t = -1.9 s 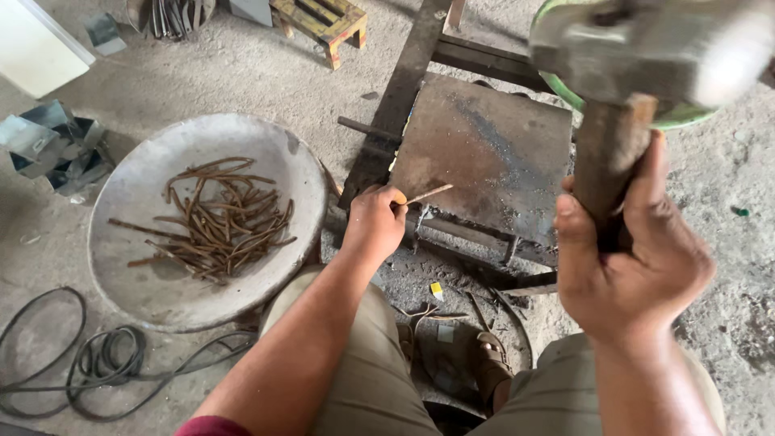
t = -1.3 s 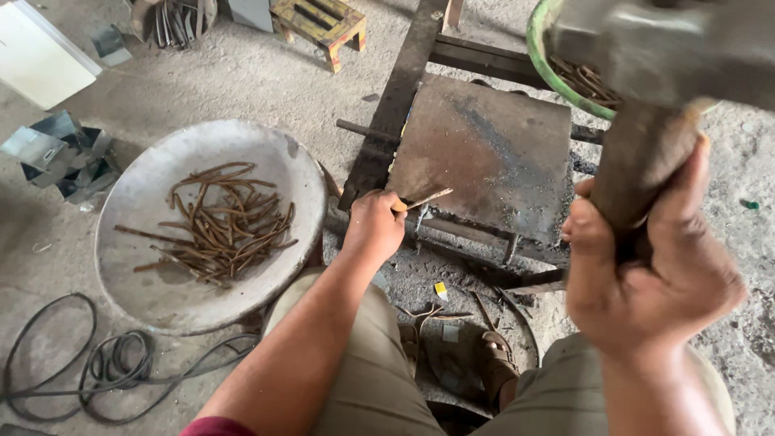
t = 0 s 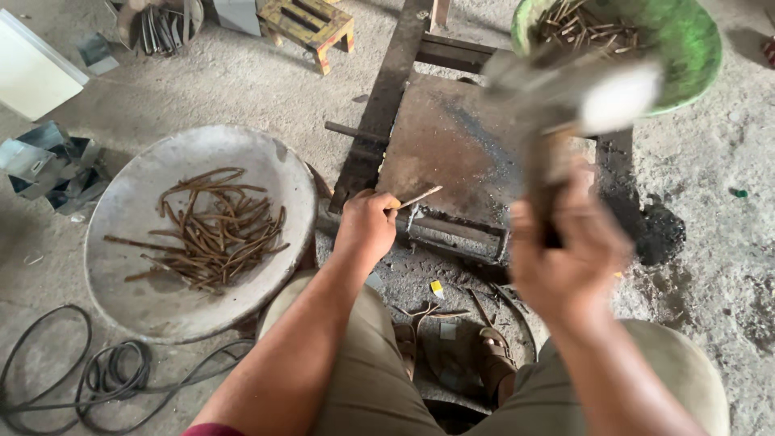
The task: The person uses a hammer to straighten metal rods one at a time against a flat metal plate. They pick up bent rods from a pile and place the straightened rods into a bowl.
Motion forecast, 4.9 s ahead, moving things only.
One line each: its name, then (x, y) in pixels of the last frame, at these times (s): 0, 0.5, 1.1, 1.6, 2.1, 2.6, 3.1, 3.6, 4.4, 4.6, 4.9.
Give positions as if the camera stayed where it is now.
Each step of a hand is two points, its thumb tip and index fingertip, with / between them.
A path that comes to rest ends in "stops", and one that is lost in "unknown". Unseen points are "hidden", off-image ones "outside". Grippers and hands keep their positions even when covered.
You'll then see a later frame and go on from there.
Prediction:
wooden-handled hammer: (555, 151) (599, 138) (597, 137) (595, 126) (540, 129) (491, 165) (486, 164) (453, 182) (472, 207) (484, 224) (484, 224)
rusty metal rod: (413, 200) (416, 199) (414, 197) (413, 199) (413, 196) (410, 194) (411, 194) (409, 193) (432, 234) hidden hidden
left hand: (394, 210)/(395, 204) (396, 207)/(398, 205) (394, 208)/(396, 203) (395, 209)/(396, 209) (395, 207)/(395, 208) (391, 205)/(394, 206) (393, 203)/(392, 208) (394, 203)/(394, 210) (435, 244)/(437, 250) (407, 199)/(420, 201) (321, 183)/(324, 183)
right hand: (534, 200)/(549, 173) (556, 208)/(603, 161) (562, 206)/(619, 160) (559, 205)/(610, 155) (535, 201)/(571, 151) (494, 226)/(512, 176) (481, 225)/(499, 175) (466, 228)/(471, 186) (468, 255)/(449, 218) (527, 203)/(508, 189) (645, 131)/outside

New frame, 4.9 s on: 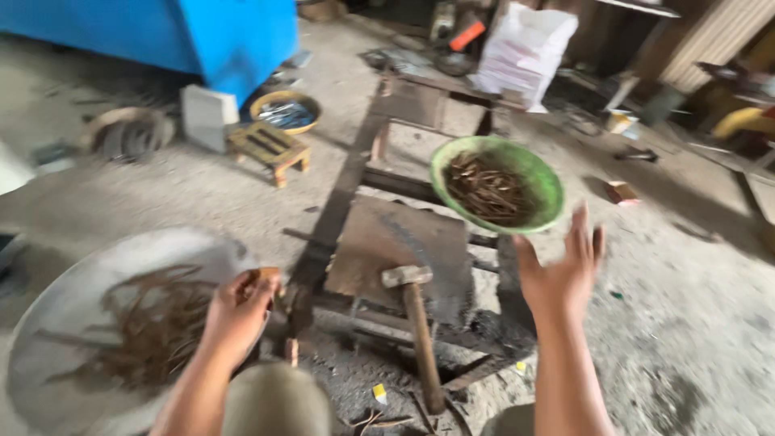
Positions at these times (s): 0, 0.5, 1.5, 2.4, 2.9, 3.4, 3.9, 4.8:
wooden-handled hammer: (415, 312) (415, 312) (415, 312) (418, 299) (453, 245) (475, 276) (469, 195) (489, 225)
rusty metal rod: hidden hidden (228, 283) (347, 283) stops
left hand: (271, 281)/(274, 282) (116, 323)/(124, 320) (231, 300)/(234, 289) (335, 297)/(335, 301) stops
right hand: (516, 238)/(579, 204) (484, 275)/(503, 262) (444, 320)/(450, 290) (411, 320)/(410, 301) (424, 268)/(437, 259) (455, 265)/(472, 233) (455, 241)/(473, 221) (453, 247)/(465, 233)

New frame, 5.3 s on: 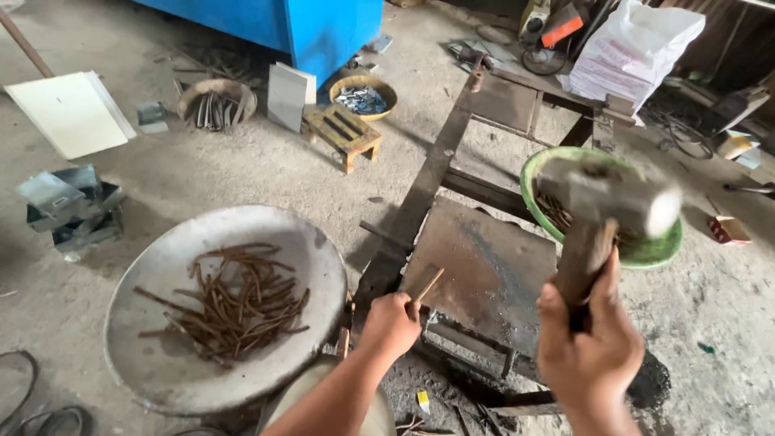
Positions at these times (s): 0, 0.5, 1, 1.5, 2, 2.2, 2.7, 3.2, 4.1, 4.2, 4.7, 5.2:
wooden-handled hammer: (586, 248) (500, 262) (496, 307) (505, 324) stops
rusty metal rod: hidden hidden hidden hidden hidden hidden hidden (269, 283) (461, 376) (464, 378) (484, 327) (432, 277)
left hand: (417, 297)/(410, 304) (418, 295)/(414, 306) (418, 296)/(422, 309) (426, 302)/(436, 329) (410, 287)/(412, 292) (312, 265)/(315, 266) (233, 308)/(250, 294) (256, 271)/(257, 261) (468, 363)/(465, 361) (468, 364)/(466, 364) (471, 369)/(470, 367) (426, 304)/(420, 305)
right hand: (556, 295)/(594, 256) (493, 303)/(517, 270) (490, 351)/(503, 326) (513, 322)/(499, 310) (539, 358)/(564, 336) (561, 359)/(584, 344) (548, 333)/(559, 318) (549, 337)/(557, 315) (487, 359)/(488, 321) (489, 354)/(484, 325) (528, 332)/(529, 316) (508, 341)/(522, 309)

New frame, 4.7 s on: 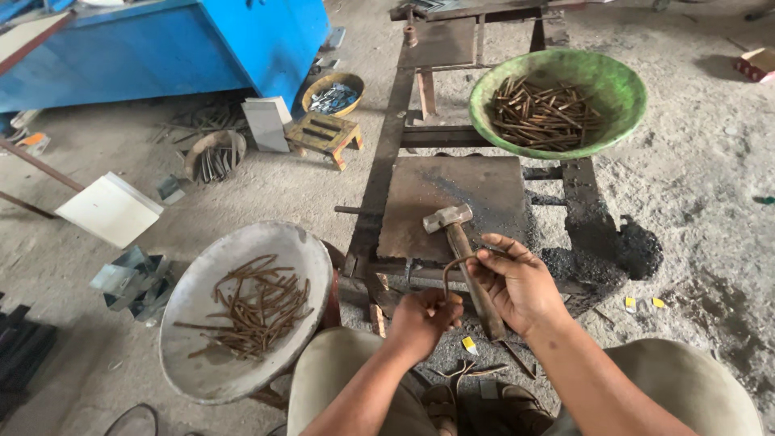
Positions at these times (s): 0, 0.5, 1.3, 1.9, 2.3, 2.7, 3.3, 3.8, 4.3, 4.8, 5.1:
wooden-handled hammer: (465, 257) (465, 257) (471, 250) (616, 267) (436, 224) (598, 291) (607, 268) (439, 208) (435, 242) (592, 261) (465, 200)
rusty metal rod: (453, 264) (401, 236) (407, 245) (415, 244) (413, 239) (414, 242) (414, 241) (413, 241) (412, 248) stops
left hand: (453, 305)/(455, 303) (402, 262)/(401, 264) (403, 263)/(404, 265) (413, 263)/(411, 266) (410, 263)/(410, 262) (412, 264)/(411, 263) (411, 265)/(409, 261) (409, 264)/(409, 263) (407, 266)/(408, 268) stops
right hand: (491, 255)/(489, 240) (475, 269)/(485, 236) (476, 284)/(479, 274) (640, 229)/(617, 236) (484, 291)/(494, 266) (515, 260)/(527, 238) (570, 252)/(565, 256) (471, 275)/(487, 267) (484, 303)/(492, 282) (499, 271)/(506, 265) (502, 283)/(514, 286)

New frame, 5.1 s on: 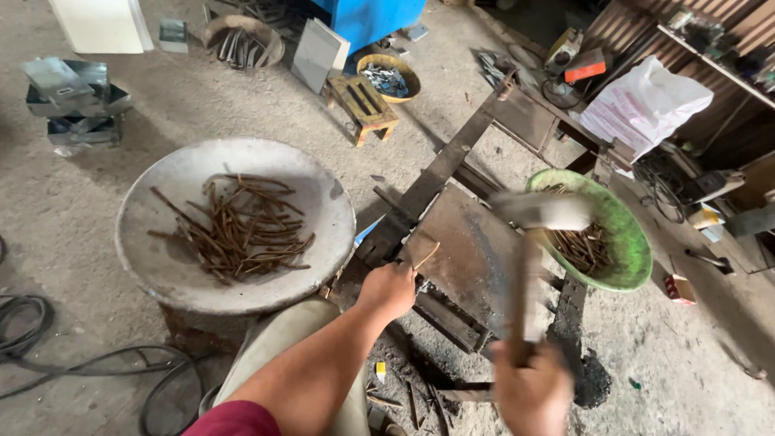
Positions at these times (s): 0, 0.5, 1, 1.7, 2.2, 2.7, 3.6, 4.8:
wooden-handled hammer: (527, 260) (465, 274) (707, 412) (724, 354) (606, 218) (489, 234) (489, 263) (485, 313)
right hand: (509, 345)/(513, 352) (460, 350)/(463, 341) (601, 351)/(595, 352) (665, 297)/(700, 298) (554, 278)/(565, 276) (479, 293)/(490, 286) (486, 320)/(499, 312) (465, 347)/(488, 321)

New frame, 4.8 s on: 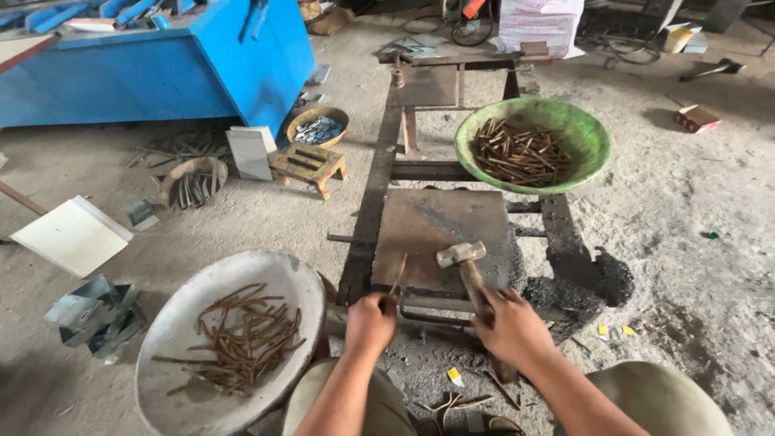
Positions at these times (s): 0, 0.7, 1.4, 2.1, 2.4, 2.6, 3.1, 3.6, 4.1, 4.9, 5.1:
wooden-handled hammer: (473, 285) (477, 295) (477, 295) (477, 295) (477, 295) (481, 289) (480, 284) (514, 282) (413, 212) (443, 171) (404, 266)
rusty metal rod: hidden hidden hidden (235, 336) (331, 297) (390, 275) (398, 273) stops
left hand: (392, 296)/(390, 300) (389, 290)/(391, 305) (186, 347)/(188, 350) (229, 348)/(224, 349) (313, 302)/(315, 307) (382, 281)/(385, 283) (386, 295)/(384, 299) (390, 292)/(388, 299) (391, 291)/(389, 295) (397, 291)/(394, 299) (399, 292)/(396, 302)
right hand: (473, 326)/(482, 289) (508, 206)/(507, 151) (520, 287)/(524, 267) (516, 304)/(520, 279) (493, 315)/(499, 285) (484, 329)/(499, 275) (477, 307)/(477, 289) (519, 288)/(530, 268) (450, 276)/(463, 253) (465, 251)/(486, 210) (432, 297)/(418, 270)

